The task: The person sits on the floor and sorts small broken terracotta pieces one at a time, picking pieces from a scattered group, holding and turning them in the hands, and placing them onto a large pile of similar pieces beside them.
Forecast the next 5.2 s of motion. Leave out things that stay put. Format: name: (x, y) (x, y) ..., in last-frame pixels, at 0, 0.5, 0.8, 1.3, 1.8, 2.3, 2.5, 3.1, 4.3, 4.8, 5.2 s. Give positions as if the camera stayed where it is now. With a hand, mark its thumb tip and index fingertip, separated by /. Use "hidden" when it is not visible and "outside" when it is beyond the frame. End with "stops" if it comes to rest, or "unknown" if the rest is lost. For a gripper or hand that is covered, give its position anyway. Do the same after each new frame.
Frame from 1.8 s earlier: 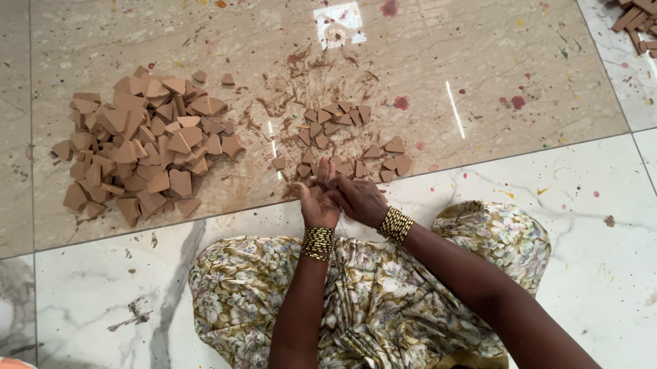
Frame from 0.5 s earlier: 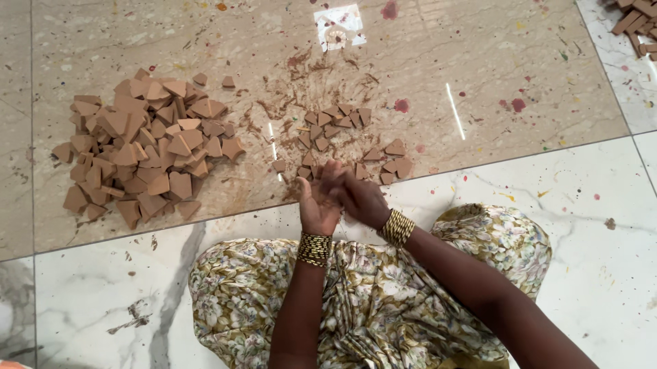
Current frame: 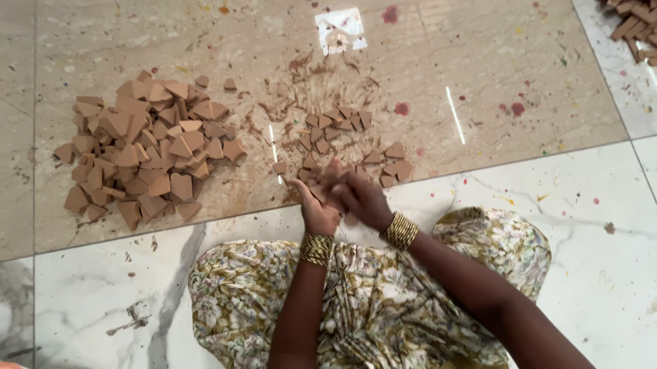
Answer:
dark reddish-brown sandpaper: (335, 187) (336, 185) (334, 183) (334, 200) (345, 177) (346, 186) (342, 187) (341, 193) (344, 193) (347, 190) (342, 192)
small terracotta piece: hidden hidden hidden hidden (339, 190) (335, 193) hidden hidden (331, 188) (334, 189) (324, 193)
left hand: (293, 180)/(324, 168) (308, 187)/(336, 172) (307, 182)/(337, 165) (304, 181)/(332, 166) (319, 180)/(337, 172) (321, 178)/(337, 189) (324, 177)/(339, 187) (323, 183)/(337, 184) (315, 176)/(329, 184) (316, 178)/(328, 193) (307, 175)/(325, 186)
right hand: (338, 186)/(342, 182) (332, 187)/(339, 182) (333, 188)/(342, 188) (330, 197)/(335, 189) (341, 181)/(339, 178) (348, 170)/(343, 172) (343, 178)/(340, 179) (340, 184)/(340, 184) (345, 194)/(340, 189) stops

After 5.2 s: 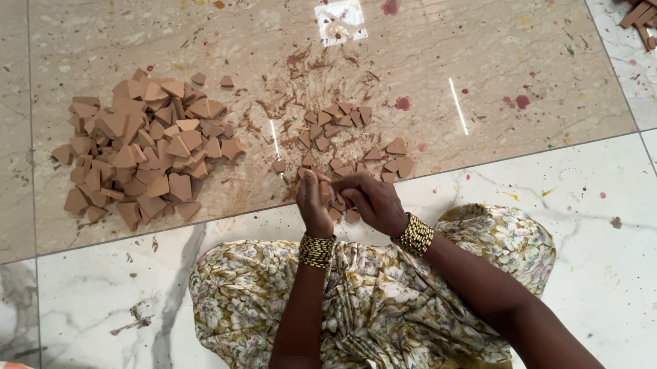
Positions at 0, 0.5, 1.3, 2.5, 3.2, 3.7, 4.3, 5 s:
dark reddish-brown sandpaper: (342, 191) hidden hidden (356, 167) (348, 184) (346, 195) (352, 191) (354, 174)
small terracotta piece: (324, 191) (332, 186) hidden (337, 182) hidden hidden (335, 199) (344, 189)
left hand: (307, 173)/(325, 184) (312, 172)/(333, 182) (318, 178)/(336, 182) (326, 172)/(334, 178) (323, 180)/(340, 186) (327, 183)/(343, 180) (323, 178)/(353, 181) (332, 178)/(348, 187)
right hand: (346, 190)/(341, 183) (346, 196)/(346, 189) (339, 188)/(346, 186) (347, 171)/(349, 170) (345, 176)/(340, 176) (340, 185)/(337, 180) (345, 190)/(341, 186) (355, 164)/(347, 165)

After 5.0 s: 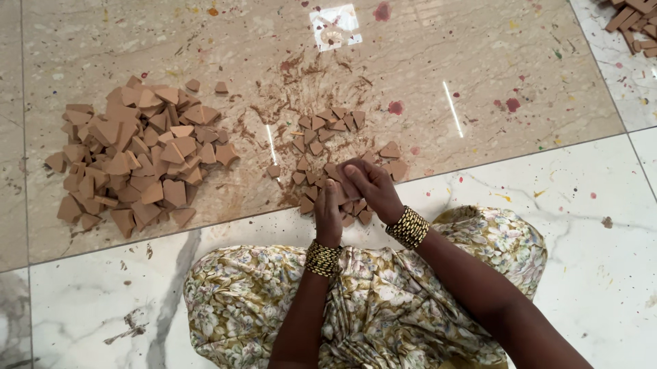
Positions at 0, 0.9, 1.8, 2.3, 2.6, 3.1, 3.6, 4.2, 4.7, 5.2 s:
dark reddish-brown sandpaper: (349, 178) (345, 202) (331, 204) (338, 192) (339, 178) (351, 171) (322, 206) (335, 190) (354, 170) (349, 173)
small terracotta piece: (339, 193) (329, 197) hidden hidden hidden (337, 199) (332, 194) (326, 186) (329, 184) (333, 182)
left hand: (327, 182)/(343, 191) (312, 184)/(329, 195) (310, 181)/(328, 197) (311, 184)/(333, 191) (309, 193)/(330, 175) (304, 186)/(330, 167) (284, 188)/(318, 165) (306, 177)/(317, 156) (320, 164)/(333, 156) (302, 177)/(329, 154)
right hand: (349, 168)/(342, 169) (341, 195)/(336, 194) (326, 200)/(332, 203) (330, 197)/(335, 188) (331, 182)/(345, 181) (351, 164)/(348, 162) (336, 216)/(317, 199) (331, 199)/(331, 179) (342, 172)/(352, 176) (341, 173)/(352, 163)

